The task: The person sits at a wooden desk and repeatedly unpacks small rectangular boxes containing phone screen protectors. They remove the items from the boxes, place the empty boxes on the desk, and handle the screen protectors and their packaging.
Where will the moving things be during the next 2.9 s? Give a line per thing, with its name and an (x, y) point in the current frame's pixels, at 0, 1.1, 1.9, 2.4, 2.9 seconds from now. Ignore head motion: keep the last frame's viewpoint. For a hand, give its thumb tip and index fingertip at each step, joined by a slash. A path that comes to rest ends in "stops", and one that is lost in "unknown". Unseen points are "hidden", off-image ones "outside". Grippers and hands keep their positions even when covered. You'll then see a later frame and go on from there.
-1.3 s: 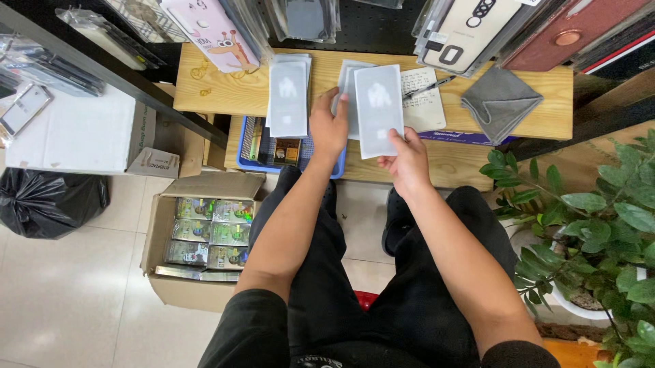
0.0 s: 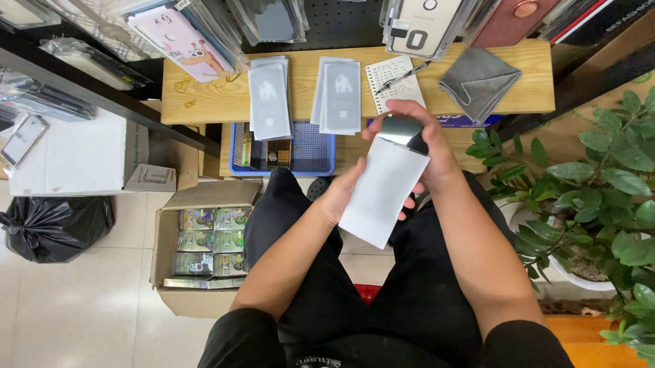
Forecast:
white translucent sleeve: (383, 191) (336, 223) (352, 224) (338, 196) (332, 195)
black screen protector with gorilla print: (397, 141) (365, 199) (374, 207) (361, 193) (355, 193)
left hand: (366, 152)/(410, 167) (345, 197)/(378, 205) (352, 175)/(399, 190) (339, 176)/(379, 181) (328, 171)/(377, 177)
right hand: (431, 131)/(386, 102) (391, 149)/(352, 157) (375, 180)/(364, 159) (374, 211)/(362, 164) (367, 263)/(347, 222)

